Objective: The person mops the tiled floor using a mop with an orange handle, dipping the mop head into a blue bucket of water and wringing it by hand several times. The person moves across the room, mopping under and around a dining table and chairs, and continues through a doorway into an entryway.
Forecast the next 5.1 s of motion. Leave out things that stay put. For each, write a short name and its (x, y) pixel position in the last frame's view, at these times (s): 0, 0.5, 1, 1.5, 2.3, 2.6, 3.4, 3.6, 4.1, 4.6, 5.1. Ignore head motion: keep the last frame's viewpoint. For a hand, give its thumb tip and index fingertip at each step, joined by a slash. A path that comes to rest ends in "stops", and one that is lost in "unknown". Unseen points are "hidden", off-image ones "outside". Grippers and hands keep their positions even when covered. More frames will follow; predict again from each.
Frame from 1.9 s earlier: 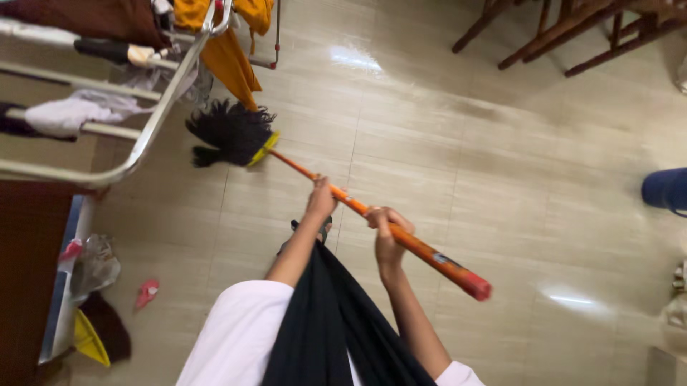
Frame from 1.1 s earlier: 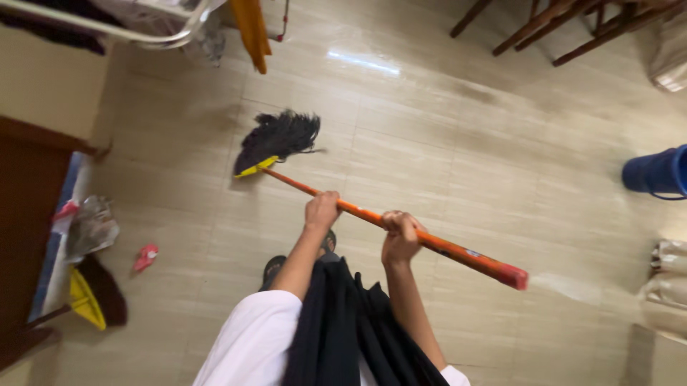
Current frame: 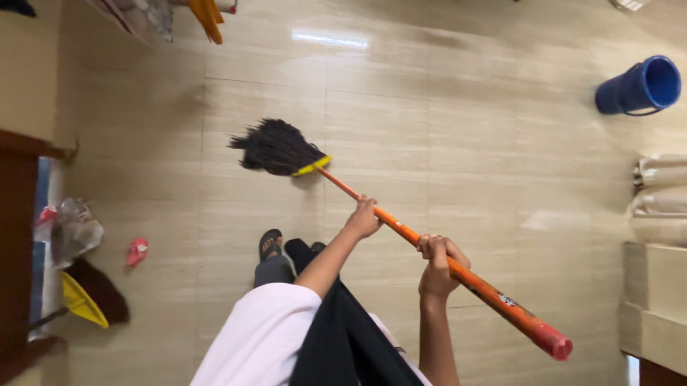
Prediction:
string mop with orange handle: (371, 208) (400, 233) (397, 244) (388, 263) (477, 333) (465, 301) (304, 295) (291, 291) (254, 235) (229, 206) (199, 217)
left hand: (384, 216)/(371, 199) (403, 239)/(402, 231) (396, 242)/(397, 242) (387, 257)/(387, 240) (464, 337)/(465, 331) (454, 307)/(454, 299) (310, 283)/(305, 282) (306, 277)/(291, 274) (275, 224)/(262, 219) (246, 190)/(234, 190) (210, 214)/(202, 216)
right hand: (437, 237)/(433, 256) (434, 258)/(432, 248) (425, 265)/(423, 257) (403, 284)/(402, 278) (509, 363)/(506, 358) (497, 326)/(492, 320) (326, 305)/(322, 303) (313, 301)/(306, 297) (268, 229)/(270, 231) (243, 184)/(250, 188) (210, 210)/(216, 213)

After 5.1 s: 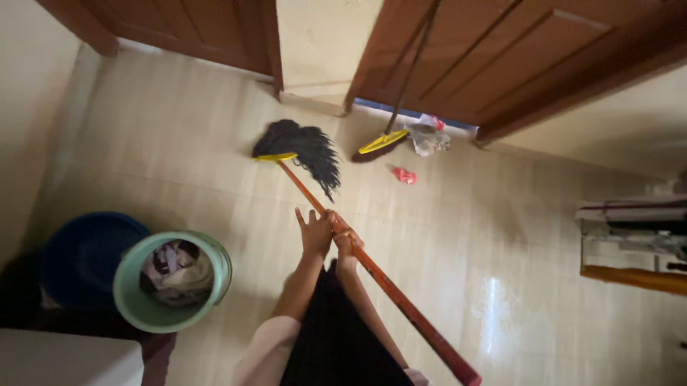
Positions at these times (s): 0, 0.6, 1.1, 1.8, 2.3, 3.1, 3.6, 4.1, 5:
string mop with orange handle: (331, 218) (353, 255) (351, 253) (331, 212) (361, 255) (348, 293) (254, 260) (254, 243) (315, 215)
left hand: (330, 225)/(329, 216) (366, 264)/(359, 251) (359, 251)/(350, 241) (349, 227)/(331, 213) (376, 248)/(365, 237) (361, 281)/(355, 280) (267, 257)/(257, 243) (245, 228)/(267, 230) (329, 230)/(328, 209)
right hand: (339, 235)/(334, 239) (383, 277)/(377, 281) (383, 279)/(375, 283) (346, 225)/(340, 226) (407, 286)/(398, 285) (386, 306)/(382, 307) (267, 279)/(260, 280) (267, 265)/(266, 269) (315, 226)/(318, 224)

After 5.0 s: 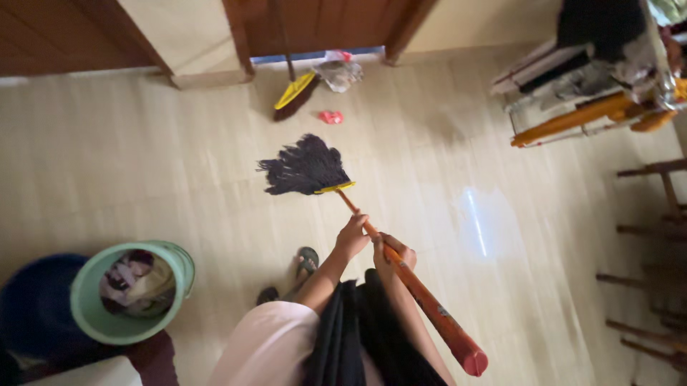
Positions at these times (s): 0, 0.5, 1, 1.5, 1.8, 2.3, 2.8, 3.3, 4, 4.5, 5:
string mop with orange handle: (364, 223) (344, 247) (315, 314) (330, 320) (363, 319) (346, 335) (255, 356) (282, 331) (372, 343) (299, 332) (211, 344)
left hand: (372, 232)/(367, 214) (351, 253)/(343, 248) (325, 305)/(309, 301) (338, 304)/(323, 291) (371, 312)/(362, 294) (347, 327)/(349, 323) (264, 343)/(259, 339) (294, 315)/(279, 301) (375, 335)/(373, 331) (307, 321)/(306, 317) (222, 325)/(218, 318)
right hand: (378, 234)/(378, 232) (374, 261)/(368, 259) (338, 324)/(335, 320) (357, 362)/(354, 351) (380, 375)/(378, 367) outside/(370, 381) (292, 371)/(287, 373) (319, 362)/(313, 359) outside (341, 384)/(332, 379) (236, 377)/(228, 378)

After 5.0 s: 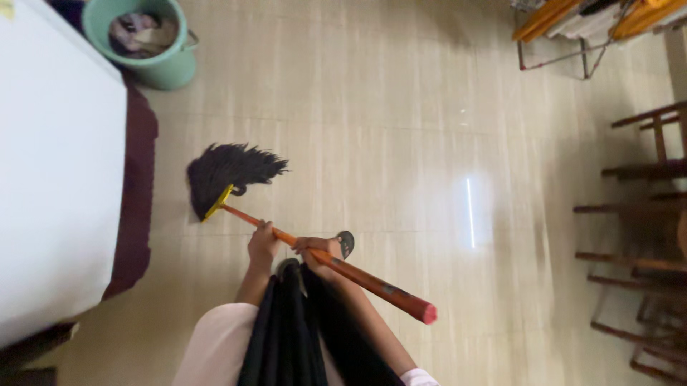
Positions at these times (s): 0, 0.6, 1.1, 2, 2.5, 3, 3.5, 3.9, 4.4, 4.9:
string mop with orange handle: (275, 233) (307, 222) (388, 241) (267, 224) (248, 194) (324, 163) (286, 171) (200, 209) (175, 252) (248, 202)
left hand: (278, 229)/(274, 224) (316, 214)/(304, 211) (394, 241)/(386, 226) (273, 222)/(272, 220) (263, 190)/(255, 185) (341, 174)/(334, 168) (295, 177)/(295, 179) (214, 206)/(209, 207) (189, 233)/(181, 241) (267, 183)/(256, 186)
right hand: (305, 248)/(298, 248) (327, 240)/(322, 237) (409, 280)/(407, 274) (297, 248)/(293, 246) (265, 215)/(262, 211) (333, 184)/(333, 178) (319, 188)/(313, 188) (233, 211)/(225, 215) (190, 237)/(193, 240) (261, 221)/(257, 220)

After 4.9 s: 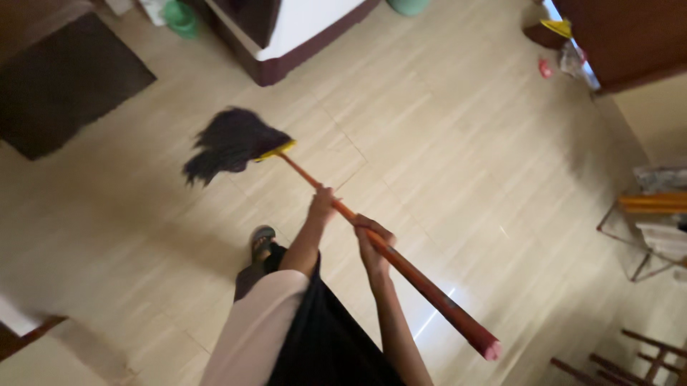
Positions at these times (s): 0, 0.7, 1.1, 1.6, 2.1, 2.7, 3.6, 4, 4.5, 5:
string mop with orange handle: (333, 200) (308, 189) (144, 204) outside outside outside outside outside (89, 119) (126, 123)
left hand: (343, 196)/(332, 192) (316, 192)/(316, 190) (174, 201)/(176, 201) (32, 227)/(22, 224) outside outside outside outside (134, 114)/(117, 110) (162, 133)/(161, 126)
right hand: (356, 223)/(352, 220) (331, 213)/(326, 208) (161, 217)/(151, 214) (13, 241)/(2, 237) outside outside outside outside (85, 143)/(79, 136) (134, 139)/(127, 135)

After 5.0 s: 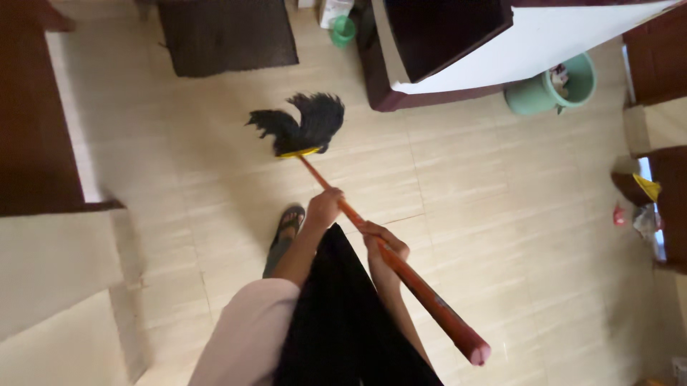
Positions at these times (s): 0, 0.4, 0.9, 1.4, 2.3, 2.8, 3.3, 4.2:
string mop with orange handle: (337, 199) (208, 268) (195, 343) (361, 249) (373, 256) (167, 322) (104, 318) (167, 262)
left hand: (340, 205)/(341, 198) (221, 263)/(219, 259) (210, 319)/(199, 323) (369, 237)/(355, 235) (370, 253)/(367, 247) (188, 301)/(186, 301) (135, 282)/(113, 289) (209, 248)/(203, 250)
right hand: (368, 234)/(364, 227) (237, 286)/(232, 291) (211, 347)/(204, 348) (402, 279)/(395, 275) (432, 293)/(423, 289) (206, 333)/(199, 337) (117, 327)/(113, 331) (166, 250)/(160, 253)

